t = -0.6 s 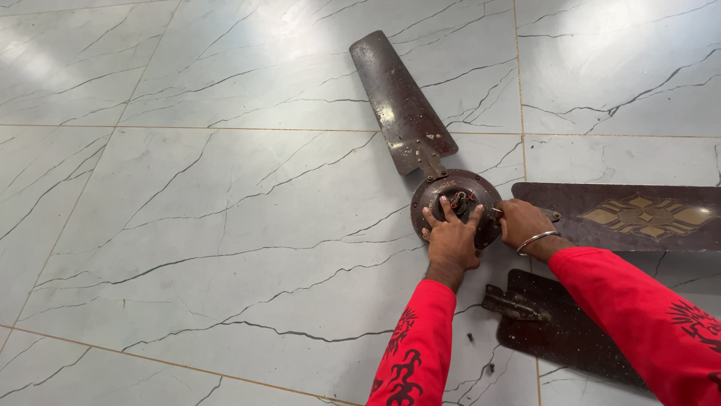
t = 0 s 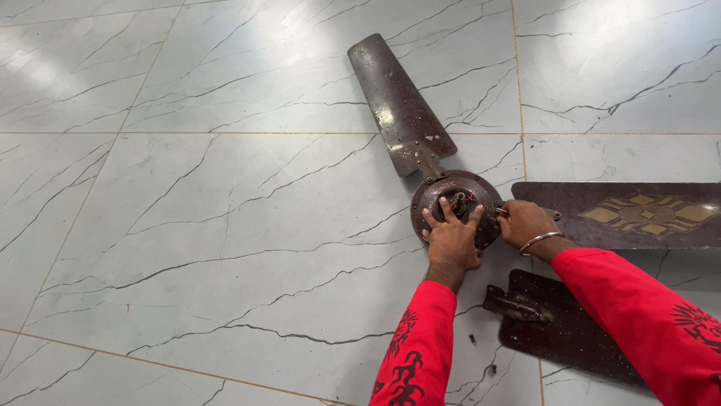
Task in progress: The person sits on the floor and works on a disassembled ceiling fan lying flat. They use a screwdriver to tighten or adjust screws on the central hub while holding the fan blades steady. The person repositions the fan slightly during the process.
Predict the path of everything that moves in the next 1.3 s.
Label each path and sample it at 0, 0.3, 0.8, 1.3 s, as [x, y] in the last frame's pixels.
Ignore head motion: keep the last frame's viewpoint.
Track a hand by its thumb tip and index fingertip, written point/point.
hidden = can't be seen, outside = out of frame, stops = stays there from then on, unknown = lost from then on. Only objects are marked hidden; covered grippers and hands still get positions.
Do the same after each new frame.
right hand: [501, 219]/[505, 215] [503, 219]/[510, 213] [514, 206]/[513, 203] [513, 215]/[511, 211]

